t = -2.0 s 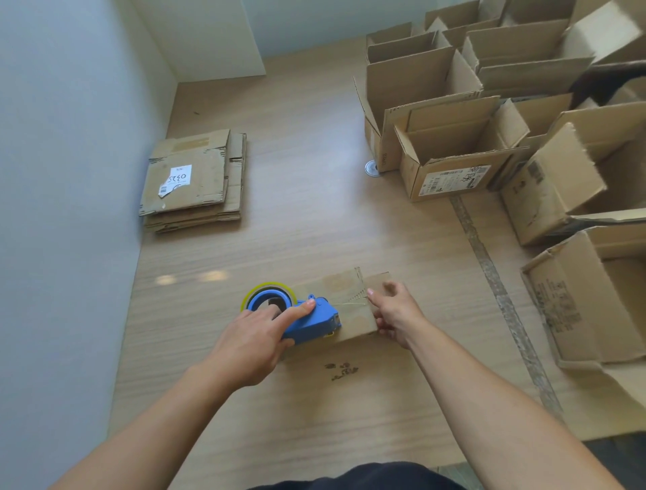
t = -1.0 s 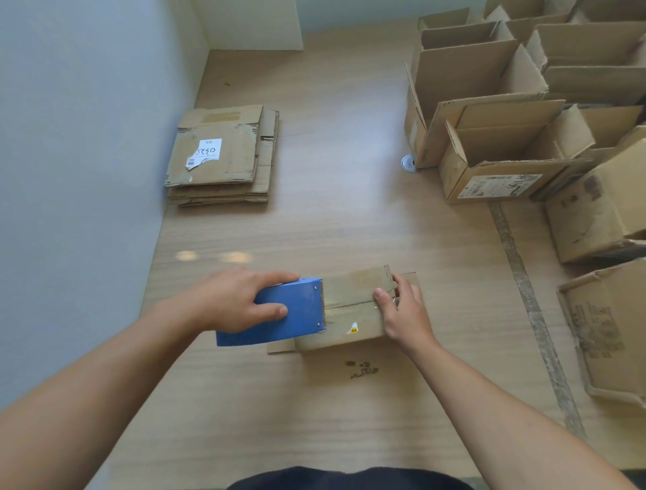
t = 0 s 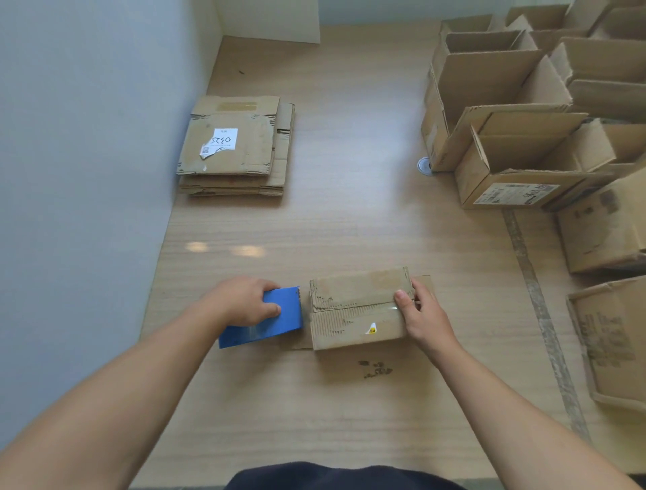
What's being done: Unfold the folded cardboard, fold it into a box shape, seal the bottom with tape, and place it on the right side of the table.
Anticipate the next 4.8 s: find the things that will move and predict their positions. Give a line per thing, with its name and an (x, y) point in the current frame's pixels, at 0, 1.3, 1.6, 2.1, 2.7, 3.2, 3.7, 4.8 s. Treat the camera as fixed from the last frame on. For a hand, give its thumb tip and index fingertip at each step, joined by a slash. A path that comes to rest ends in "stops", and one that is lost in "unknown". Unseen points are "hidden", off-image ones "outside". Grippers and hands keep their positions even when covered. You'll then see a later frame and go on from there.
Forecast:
blue tape dispenser: (264, 318) (296, 318) (296, 317) (307, 302) (245, 291) (231, 308) stops
small cardboard box with yellow sticker: (360, 308) (397, 305) (396, 305) (383, 299) (374, 298) (364, 300) stops
left hand: (279, 306)/(284, 293) (317, 313)/(329, 294) (316, 308)/(328, 281) (309, 292)/(312, 271) (247, 299)/(250, 261) (320, 313)/(308, 295) (347, 302)/(326, 301) (303, 289)/(317, 282)
right hand: (398, 291)/(402, 278) (441, 295)/(431, 285) (436, 288)/(429, 285) (428, 287)/(421, 283) (420, 274)/(410, 269) (413, 277)/(403, 277) (371, 300)/(402, 288) (426, 278)/(410, 291)

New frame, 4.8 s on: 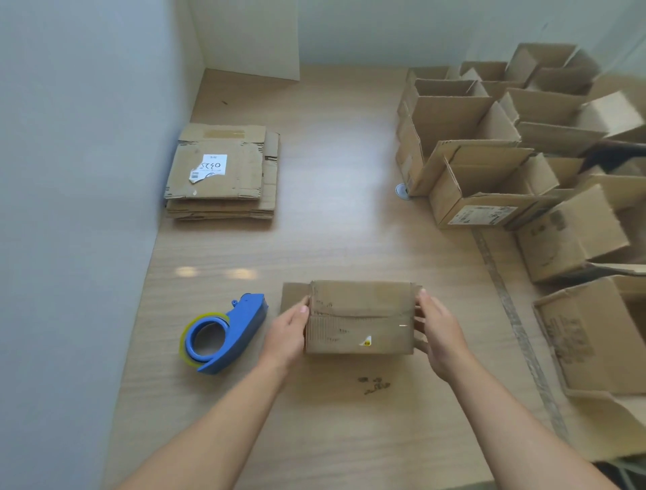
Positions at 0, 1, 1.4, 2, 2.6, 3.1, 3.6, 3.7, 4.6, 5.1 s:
small cardboard box with yellow sticker: (360, 317) (362, 312) (359, 314) (353, 314) (350, 307) (351, 308) (370, 305) (390, 296) (476, 251) (489, 244)
left hand: (304, 308)/(316, 301) (327, 348)/(329, 313) (317, 341)/(328, 329) (342, 357)/(332, 353) (343, 357)/(336, 339) (320, 352)/(317, 333) (333, 336)/(330, 315) (353, 331)/(348, 308) (477, 258)/(468, 239) (490, 264)/(483, 228)
right hand: (420, 291)/(406, 304) (395, 310)/(394, 275) (391, 309)/(387, 275) (402, 259)/(397, 265) (398, 287)/(395, 266) (354, 349)/(349, 338) (374, 361)/(368, 334) (399, 347)/(393, 325) (521, 264)/(517, 268) (529, 252)/(527, 251)

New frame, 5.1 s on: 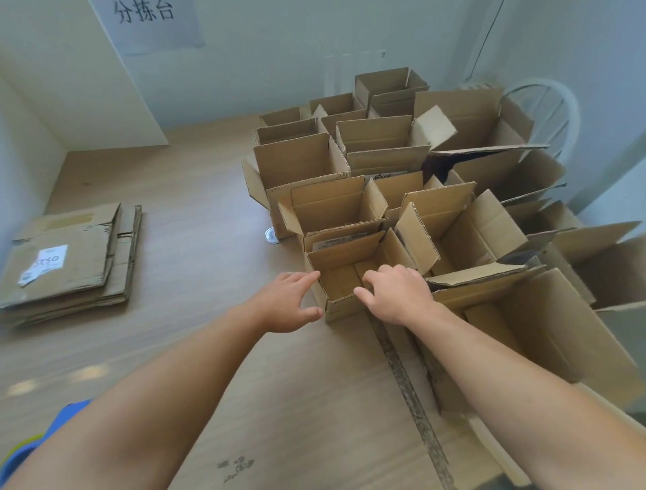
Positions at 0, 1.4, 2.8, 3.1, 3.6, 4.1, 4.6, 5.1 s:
blue tape dispenser: (55, 422) (55, 422) (55, 422) (55, 422) (55, 422) (55, 422) (55, 422) (61, 443)
small cardboard box with yellow sticker: (358, 271) (378, 270) stops
cardboard box with torn white label: (59, 255) (53, 258) (167, 394) (160, 437) (152, 441) (179, 435) (173, 431) (171, 431)
left hand: (321, 307)/(318, 268) (57, 300)/(53, 276) (87, 441)/(63, 401) outside/(97, 456) outside/(102, 457) (139, 452)/(122, 413) (121, 462)/(132, 429) (70, 454)/(45, 414)
right hand: (357, 285)/(367, 280) (97, 296)/(117, 288) (213, 390)/(217, 357) (207, 453)/(215, 386) (191, 478)/(190, 440) (224, 413)/(212, 376) (174, 438)/(180, 413) (176, 435)/(174, 420)

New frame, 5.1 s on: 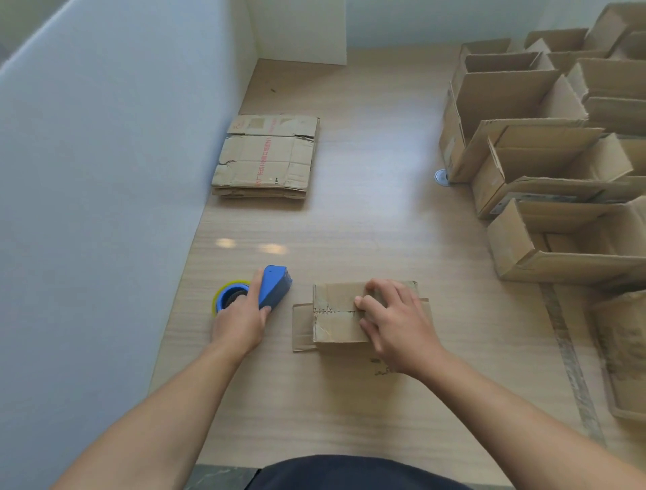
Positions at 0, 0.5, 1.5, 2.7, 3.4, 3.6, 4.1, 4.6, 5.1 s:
blue tape dispenser: (258, 292) (315, 294) (352, 306) (352, 307) (252, 298) (225, 300) (274, 316) (267, 296) (232, 304)
cardboard box with torn white label: (358, 313) (368, 319) (405, 320) (400, 319) (365, 312) (362, 311) (356, 310) (354, 309) (351, 308)
left hand: (266, 301)/(256, 265) (308, 311)/(321, 275) (345, 326)/(367, 290) (353, 326)/(372, 283) (263, 291)/(285, 269) (236, 297)/(257, 284) (288, 303)/(288, 302) (274, 297)/(268, 272) (308, 291)/(283, 260)
right hand: (363, 318)/(362, 306) (378, 299)/(374, 268) (472, 292)/(467, 300) (405, 298)/(418, 311) (409, 296)/(417, 318) (409, 297)/(415, 319) (408, 299)/(418, 325) (403, 296)/(409, 323) (361, 302)/(412, 265)

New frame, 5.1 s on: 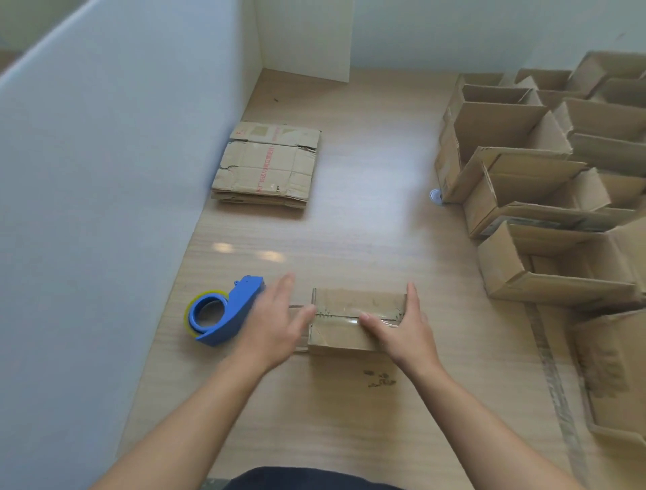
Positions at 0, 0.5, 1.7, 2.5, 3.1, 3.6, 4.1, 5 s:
cardboard box with torn white label: (356, 319) (357, 318) (379, 307) (375, 311) (377, 315) (385, 317) (487, 333) (524, 307)
left hand: (311, 300)/(286, 268) (338, 308)/(313, 282) (362, 307)/(347, 279) (353, 307)/(335, 264) (359, 329)/(338, 276) (353, 335)/(349, 294) (432, 337)/(426, 301) (580, 340)/(554, 286)
right hand: (361, 313)/(411, 280) (378, 312)/(401, 282) (459, 293)/(463, 275) (433, 280)/(437, 273) (452, 286)/(454, 272) (463, 344)/(463, 332) (603, 375)/(608, 361) outside

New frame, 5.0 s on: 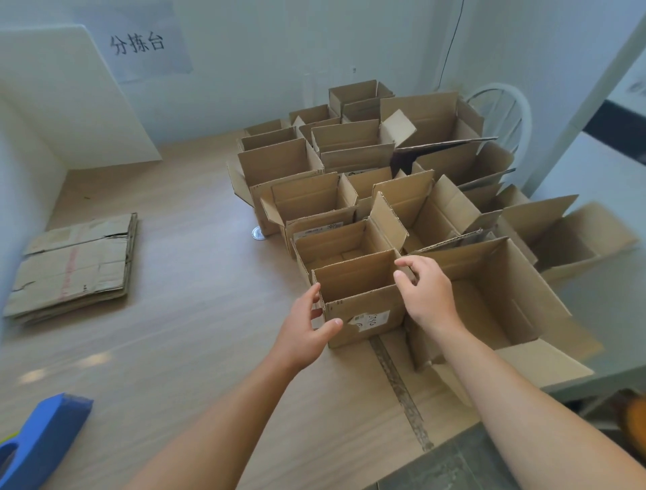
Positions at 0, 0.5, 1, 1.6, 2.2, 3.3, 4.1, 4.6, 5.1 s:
cardboard box with torn white label: (361, 296) (375, 295) stops
cardboard box with red print: (73, 265) (73, 265) (73, 265) (70, 264) (58, 231) (72, 244) (196, 363) (182, 400) (167, 392)
left hand: (340, 318)/(318, 281) (277, 313)/(273, 287) (78, 309)/(77, 290) (75, 304)/(71, 273) (48, 272)/(44, 249) outside (144, 417)/(122, 370) (91, 472)/(103, 428) (112, 452)/(91, 404)
right hand: (399, 269)/(396, 260) (299, 265)/(302, 258) (120, 278)/(132, 270) (105, 287)/(118, 279) (110, 271)/(120, 266) (147, 258)/(172, 242) (234, 373)/(241, 337) (212, 395)/(214, 338) (190, 411)/(197, 363)

